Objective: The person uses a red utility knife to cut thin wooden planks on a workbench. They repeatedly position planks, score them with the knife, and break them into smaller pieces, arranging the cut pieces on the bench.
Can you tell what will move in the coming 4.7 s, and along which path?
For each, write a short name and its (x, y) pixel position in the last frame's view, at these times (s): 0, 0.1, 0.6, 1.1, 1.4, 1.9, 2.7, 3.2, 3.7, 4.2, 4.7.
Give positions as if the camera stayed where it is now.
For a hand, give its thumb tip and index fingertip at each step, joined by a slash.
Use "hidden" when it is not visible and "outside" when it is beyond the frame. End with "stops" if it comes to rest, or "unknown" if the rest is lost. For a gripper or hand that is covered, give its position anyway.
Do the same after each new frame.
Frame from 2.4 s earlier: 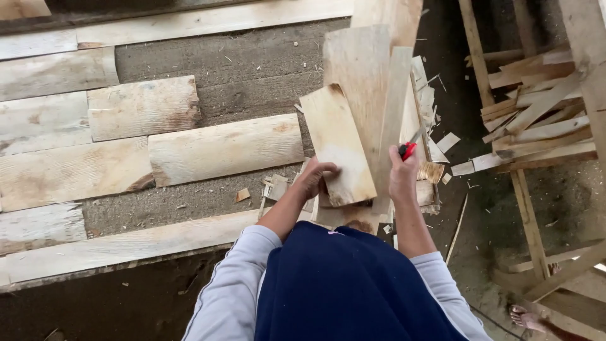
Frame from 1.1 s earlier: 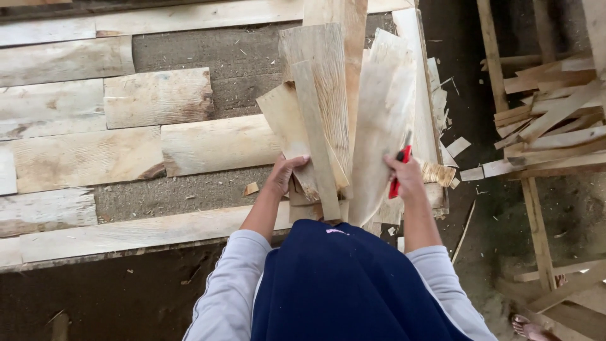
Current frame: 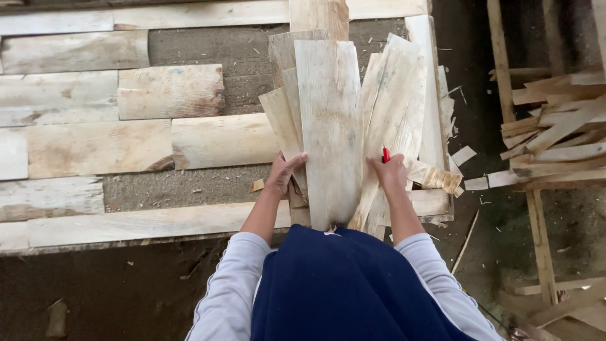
red utility knife: (385, 154) (386, 153) (459, 154) (412, 132) (383, 137) (374, 152) (422, 156) (419, 153) (470, 148) (427, 163) (406, 160)
narrow wooden straightedge strip: (292, 99) (287, 100) (296, 98) (325, 97) (306, 94) (286, 88) (290, 86) (295, 83) stops
thin plank with dark split end: hidden hidden (384, 103) (384, 103) (384, 103) (377, 124) (409, 144) (404, 143) (474, 115) (409, 145) (387, 145)
long pale cracked planks: (390, 128) (390, 126) (450, 108) (381, 115) (343, 120) (331, 118) (334, 116) stops
pale plank with brown stain: hidden hidden (411, 108) (411, 108) (411, 108) (411, 108) (399, 97) (400, 86) (462, 77) (392, 99) (367, 97)
left hand: (306, 155)/(297, 147) (305, 155)/(296, 147) (310, 151)/(302, 144) (334, 152)/(324, 143) (319, 150)/(310, 139) (304, 145)/(294, 135) (299, 148)/(290, 136) (302, 147)/(293, 136) (303, 145)/(294, 134) (305, 145)/(296, 134) (308, 143)/(298, 129)
right hand: (365, 160)/(389, 164) (363, 161)/(385, 165) (439, 145)/(452, 143) (392, 124)/(401, 123) (367, 131)/(369, 131) (366, 159)/(380, 160) (399, 159)/(417, 164) (397, 160)/(420, 159) (449, 150)/(457, 153) (408, 160)/(415, 160) (388, 156)/(394, 155)

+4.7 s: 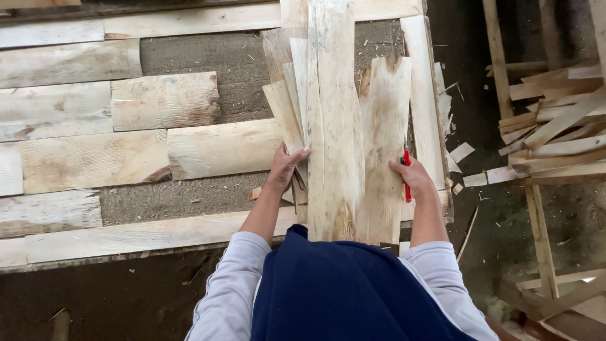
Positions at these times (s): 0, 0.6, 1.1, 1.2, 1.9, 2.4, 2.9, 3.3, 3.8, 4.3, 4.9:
red utility knife: (406, 165) (483, 153) (526, 124) (492, 114) (418, 119) (409, 135) (407, 145) (346, 156) (345, 158) (363, 156) (390, 146)
narrow wooden straightedge strip: (292, 90) (305, 80) (377, 69) (380, 76) hidden hidden hidden hidden hidden hidden hidden
thin plank with dark split end: (386, 150) (462, 126) (492, 79) (457, 76) (389, 102) (386, 103) (384, 100) (290, 103) (265, 143) (264, 147) (265, 149)
bundle of thin wooden planks: (320, 128) (331, 120) (391, 89) (383, 87) (412, 112) (412, 112) (412, 112) (412, 112) (412, 112) (403, 113) (394, 113)
long pale cracked planks: (334, 121) (346, 115) (409, 82) (402, 59) (422, 102) stops
pale plank with brown stain: (365, 104) (439, 91) hidden hidden hidden hidden hidden (374, 92) (377, 91) (378, 90) (400, 83)
left hand: (307, 150)/(296, 136) (317, 143)/(307, 135) (398, 126)/(373, 121) (392, 133)/(378, 126) (372, 120)/(367, 120) (363, 133)/(359, 114) (350, 120)/(352, 117) (266, 125)/(271, 126) (240, 140)/(244, 152) (251, 141)/(244, 142) (340, 146)/(342, 143)
right hand: (388, 161)/(394, 159) (458, 152)/(471, 151) (494, 124)/(513, 133) (460, 112)/(475, 116) (401, 117)/(407, 116) (384, 143)/(402, 137) (389, 138)/(399, 136) (333, 161)/(336, 156) (338, 163)/(353, 149) (355, 159)/(373, 147) (386, 152)/(397, 139)

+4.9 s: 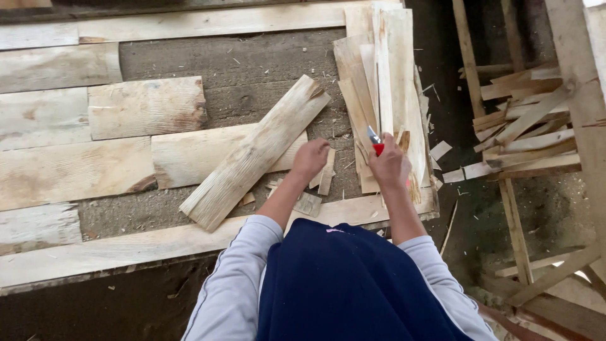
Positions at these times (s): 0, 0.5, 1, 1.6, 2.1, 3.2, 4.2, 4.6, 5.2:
red utility knife: (377, 146) (409, 144) (401, 147) (353, 143) (320, 149) (284, 163) (298, 167) (299, 167) (294, 194)
narrow wooden straightedge strip: hidden hidden hidden (317, 108) (314, 117) (281, 125) (282, 144) (286, 145) (287, 148)
thin plank with dark split end: (256, 153) (256, 153) (256, 153) (256, 153) (253, 152) (189, 86) (164, 109) (190, 130) (156, 139)
pale plank with brown stain: (383, 85) (392, 87) (388, 90) (363, 92) stops
small wood scraps: (308, 194) (308, 194) (308, 194) (308, 194) (308, 194) (308, 194) (308, 194) (308, 194) (319, 177)
left hand: (329, 148)/(330, 145) (368, 146)/(366, 138) (383, 134)/(379, 137) (317, 122)/(314, 122) (253, 192)/(234, 154) (207, 134)/(200, 126) (202, 151)/(190, 142) (210, 173)/(208, 156) (168, 174)/(180, 167)
right hand: (373, 152)/(383, 139) (403, 150)/(408, 136) (396, 152)/(402, 136) (339, 145)/(349, 138) (303, 159)/(318, 145) (266, 167)/(270, 160) (280, 175)/(289, 176) (294, 169)/(297, 165) (271, 209)/(258, 206)

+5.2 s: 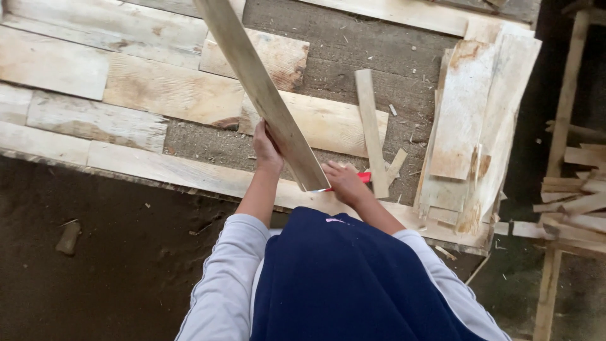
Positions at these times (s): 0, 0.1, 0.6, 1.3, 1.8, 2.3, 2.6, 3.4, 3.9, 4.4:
red utility knife: (358, 179) (354, 187) (392, 150) (373, 163) (392, 143) (348, 155) (340, 159) (340, 158) (339, 157) (366, 137)
narrow wooden straightedge strip: (371, 133) (371, 133) (371, 133) (371, 133) (366, 119) (341, 106) (332, 111) (331, 113) (332, 109) (333, 115)
thin plank with dark split end: (260, 85) (262, 80) (332, 82) (272, 149) (255, 142) (277, 124) (276, 121) stops
small wood scraps: (386, 172) (386, 170) (397, 184) stops
left hand: (261, 119)/(272, 117) (268, 115)/(278, 113) (297, 106)/(306, 123) (305, 125)/(293, 131) (291, 116)/(279, 121) (307, 105)/(297, 99) (323, 120)/(324, 104) (332, 133)/(329, 109) stops
right hand: (331, 186)/(321, 178) (347, 188)/(347, 184) (378, 138)/(378, 131) (360, 161)/(363, 158) (387, 149)/(395, 142) (339, 155)/(354, 137) (333, 160)/(348, 139) (332, 159)/(346, 137) (332, 159)/(345, 136) (355, 138)/(362, 134)

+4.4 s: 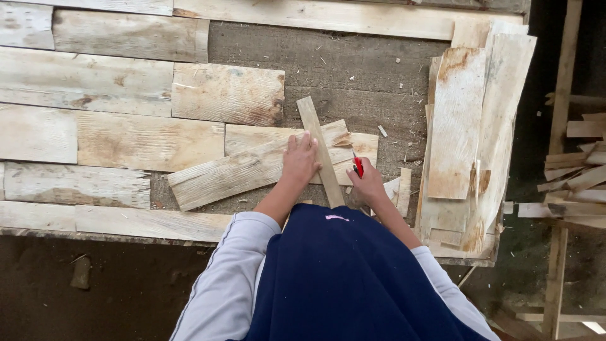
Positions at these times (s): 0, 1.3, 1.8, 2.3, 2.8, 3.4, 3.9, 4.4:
red utility knife: (358, 167) (327, 140) (325, 144) (333, 171) (325, 139) (323, 141) (332, 169) (336, 178)
right hand: (347, 170)/(354, 162) (320, 147)/(330, 146) (324, 156)/(331, 154) (331, 184)/(339, 183) (320, 145)/(330, 145) (321, 149)/(330, 148) (332, 181)/(339, 179) (334, 190)/(343, 189)

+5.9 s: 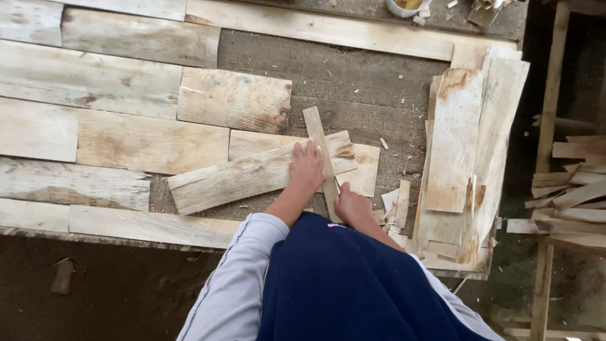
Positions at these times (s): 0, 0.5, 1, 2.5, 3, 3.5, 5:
red utility knife: (337, 186) (355, 150) (385, 145) (380, 185) stops
narrow wooden straightedge strip: (323, 161) (323, 163) (322, 161) (355, 162) stops
thin plank with dark split end: (257, 173) (256, 174) (246, 178) (250, 180) (245, 185) (242, 200) (225, 203)
small wood offcut: hidden (341, 149) (370, 151) (388, 142) stops
left hand: (321, 177)/(317, 149) (323, 180)/(317, 150) (322, 179)/(317, 150) (310, 182)/(311, 147) (302, 207)/(318, 173) (296, 237)/(308, 197) (280, 236)/(285, 202)
right hand: (338, 197)/(344, 196) (346, 153)/(354, 148) (373, 148)/(391, 136) (330, 173)/(338, 160) (328, 189)/(328, 187) (323, 208)/(324, 205) (301, 212)/(304, 210)

